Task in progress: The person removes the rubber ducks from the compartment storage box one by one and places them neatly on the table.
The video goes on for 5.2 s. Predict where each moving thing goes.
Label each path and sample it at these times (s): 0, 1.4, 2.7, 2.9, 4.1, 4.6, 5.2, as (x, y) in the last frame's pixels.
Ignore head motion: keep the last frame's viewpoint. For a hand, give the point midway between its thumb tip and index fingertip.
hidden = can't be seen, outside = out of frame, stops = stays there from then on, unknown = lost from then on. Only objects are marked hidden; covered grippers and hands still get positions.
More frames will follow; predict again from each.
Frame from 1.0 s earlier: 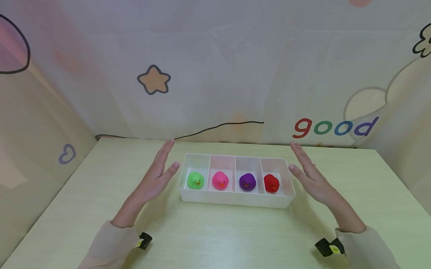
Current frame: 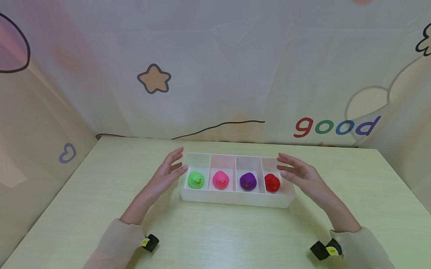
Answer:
red rubber duck: (272, 183) (270, 183) (276, 167) (281, 162) (304, 166) (300, 171) (297, 176)
left hand: (189, 156) (192, 168) (192, 168) unknown
right hand: (277, 161) (268, 181) (276, 165) (281, 160) (304, 162) (299, 167) (294, 171)

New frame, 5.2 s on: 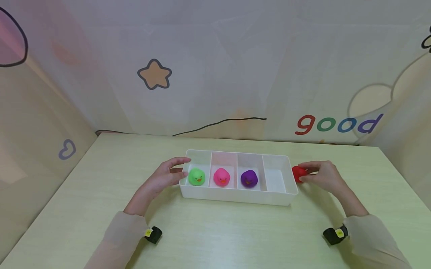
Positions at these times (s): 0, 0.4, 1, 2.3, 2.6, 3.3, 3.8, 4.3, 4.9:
right hand: (296, 169) (296, 171) (297, 168) (266, 165) (257, 167) (245, 174) (244, 179) (243, 179) (244, 171)

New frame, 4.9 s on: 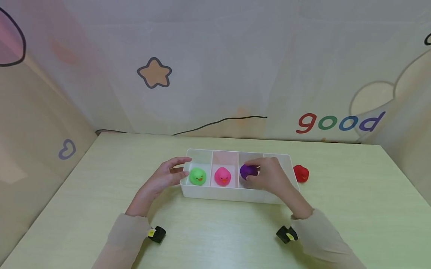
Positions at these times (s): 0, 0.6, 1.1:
purple rubber duck: (249, 172) (255, 166) (268, 163)
right hand: (245, 170) (255, 163) (267, 161)

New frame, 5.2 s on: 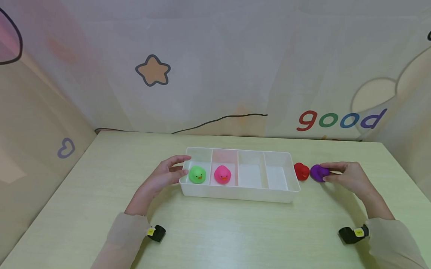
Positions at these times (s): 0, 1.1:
right hand: (316, 169) (300, 155)

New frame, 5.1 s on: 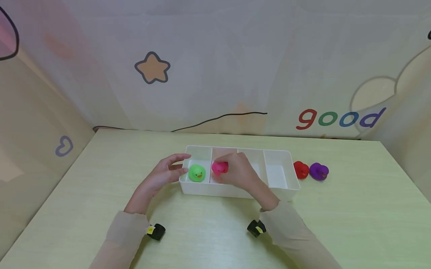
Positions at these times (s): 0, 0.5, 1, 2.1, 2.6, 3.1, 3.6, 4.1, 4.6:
pink rubber duck: (220, 167) (225, 163) (235, 159) (274, 158) (296, 157) (312, 160) (328, 162) (337, 164) (339, 168)
right hand: (217, 168) (226, 161) (237, 157) (272, 155) (296, 154) (311, 155) (325, 156) (332, 159) (336, 162)

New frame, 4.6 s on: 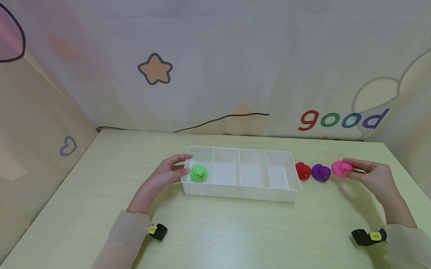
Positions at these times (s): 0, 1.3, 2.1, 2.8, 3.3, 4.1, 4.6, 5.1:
right hand: (338, 163) (336, 170) (327, 159) (295, 158) (269, 157) (226, 161) (208, 165) (198, 165)

